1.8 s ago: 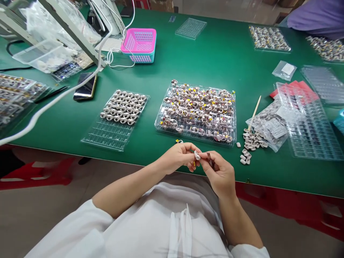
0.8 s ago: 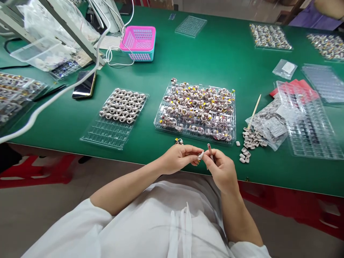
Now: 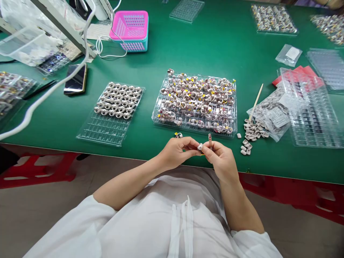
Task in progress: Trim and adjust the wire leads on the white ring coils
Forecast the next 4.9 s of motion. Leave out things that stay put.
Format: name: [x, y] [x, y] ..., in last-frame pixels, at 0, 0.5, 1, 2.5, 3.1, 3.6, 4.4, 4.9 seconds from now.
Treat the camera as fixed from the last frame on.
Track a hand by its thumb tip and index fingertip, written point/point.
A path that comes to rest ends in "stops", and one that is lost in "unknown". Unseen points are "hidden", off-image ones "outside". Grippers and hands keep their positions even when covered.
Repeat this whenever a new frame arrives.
metal tweezers: [210, 143] [213, 155] [207, 158] [230, 158] [236, 164] [229, 163] [227, 164] [234, 159]
left hand: [201, 153]/[200, 150] [199, 153]/[199, 149] [200, 155]/[198, 150] [199, 147]/[199, 146] [200, 148]/[197, 144] [197, 149]/[197, 144] [196, 148]/[197, 145] [198, 150]/[198, 147]
right hand: [203, 146]/[201, 149] [204, 152]/[199, 151] [202, 158]/[196, 156] [227, 157]/[216, 148] [223, 160]/[219, 153] [215, 161]/[214, 154] [214, 161]/[212, 156] [222, 154]/[213, 149]

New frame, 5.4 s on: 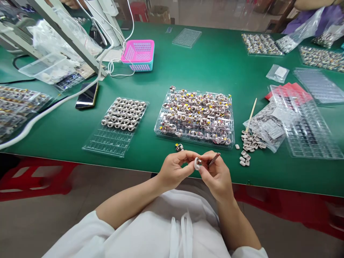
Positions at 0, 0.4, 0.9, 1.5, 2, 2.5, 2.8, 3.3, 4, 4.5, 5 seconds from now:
white ring coil with wire leads: [197, 163] [199, 164] [199, 165] [197, 160] [199, 163] [200, 161] [201, 161] [201, 163] [199, 165] [200, 167] [204, 169]
metal tweezers: [213, 161] [214, 161] [214, 161] [220, 161] [213, 161] [215, 160] [214, 159] [215, 161] [210, 180] [213, 189] [218, 181]
left hand: [200, 163]/[202, 160] [201, 162]/[207, 159] [201, 164]/[206, 159] [201, 159]/[201, 156] [200, 162]/[203, 158] [201, 161]/[202, 156] [201, 162]/[202, 157] [202, 163]/[204, 159] [202, 164]/[201, 162] [203, 167]/[203, 163] [203, 171]/[204, 162]
right hand: [199, 165]/[200, 160] [202, 162]/[203, 159] [202, 163]/[204, 162] [207, 165]/[205, 159] [201, 165]/[200, 166] [203, 163]/[201, 163] [203, 162]/[202, 162] [202, 164]/[204, 163] [204, 170]/[203, 164] [203, 173]/[203, 170] [204, 171]/[206, 172]

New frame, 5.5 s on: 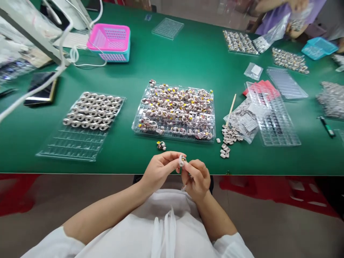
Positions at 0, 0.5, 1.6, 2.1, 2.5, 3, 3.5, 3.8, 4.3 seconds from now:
white ring coil with wire leads: [182, 161] [179, 154] [180, 156] [175, 155] [177, 158] [178, 159] [179, 160] stops
metal tweezers: [187, 183] [238, 153] [195, 156] [200, 161] [195, 161] [196, 164] [197, 160] stops
left hand: [183, 160]/[185, 159] [180, 153]/[181, 155] [181, 156]/[181, 154] [177, 154]/[178, 152] [179, 157]/[180, 155] [178, 158]/[183, 154] stops
right hand: [185, 168]/[183, 165] [232, 150]/[231, 148] [182, 160]/[188, 152] [187, 161]/[186, 158] [184, 161]/[181, 158] stops

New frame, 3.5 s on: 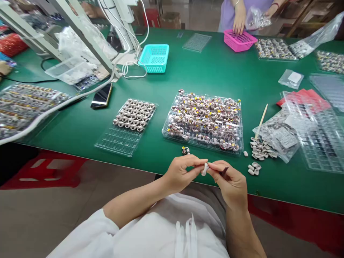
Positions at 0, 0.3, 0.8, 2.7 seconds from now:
metal tweezers: [223, 172] [224, 170] [225, 170] [221, 180]
left hand: [204, 167]/[210, 163] [203, 168]/[210, 163] [204, 168]/[212, 163] [207, 175]/[206, 169]

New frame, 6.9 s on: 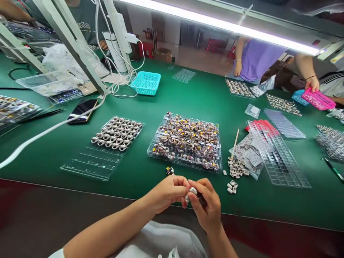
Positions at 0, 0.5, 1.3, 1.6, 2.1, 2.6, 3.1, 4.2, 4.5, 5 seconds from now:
white ring coil with wire leads: [191, 193] [193, 197] [181, 202] [148, 172] [120, 153] stops
white ring coil with wire leads: [170, 171] [170, 171] [170, 171] [170, 171] [170, 171] [171, 171] [183, 174] [191, 181] [193, 185] [189, 185]
metal tweezers: [202, 199] [199, 214] [194, 212] [195, 203] [196, 203] [193, 191] [191, 181] [200, 176] [205, 177] [198, 185]
small white plastic cap: [193, 191] [193, 194] [184, 197] hidden hidden hidden hidden hidden hidden hidden
left hand: [195, 194]/[189, 192] [196, 206]/[199, 188] [178, 198]/[181, 195] [148, 174]/[148, 174] [116, 155]/[121, 155] [167, 176]/[168, 166] [179, 179]/[184, 175] [187, 179]/[189, 173] [190, 185]/[191, 175] [190, 183]/[189, 180]
right hand: [193, 194]/[189, 184] [192, 200]/[190, 189] [184, 203]/[180, 187] [185, 197]/[182, 181] [186, 196]/[179, 188] [177, 174]/[173, 169] [184, 179]/[186, 181] [195, 180]/[195, 180] [198, 182]/[197, 181] [194, 188]/[191, 184]

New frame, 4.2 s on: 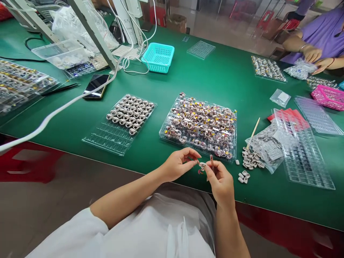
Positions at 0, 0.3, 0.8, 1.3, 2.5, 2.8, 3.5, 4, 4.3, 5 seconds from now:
metal tweezers: [212, 163] [217, 165] [209, 172] [211, 177] [212, 182] [211, 182] [207, 184] [210, 177] [210, 177] [210, 182]
left hand: [198, 164]/[200, 158] [202, 171]/[203, 162] [202, 169]/[200, 166] [201, 171]/[201, 166] [198, 169]/[200, 166] [198, 171]/[202, 168] [197, 169]/[198, 167] [201, 171]/[200, 167] [201, 172]/[200, 169] [200, 174]/[200, 170]
right hand: [206, 166]/[205, 166] [209, 168]/[207, 168] [204, 173]/[201, 169] [205, 172]/[201, 169] [205, 175]/[203, 170] [204, 175]/[204, 168] [200, 177]/[199, 171] stops

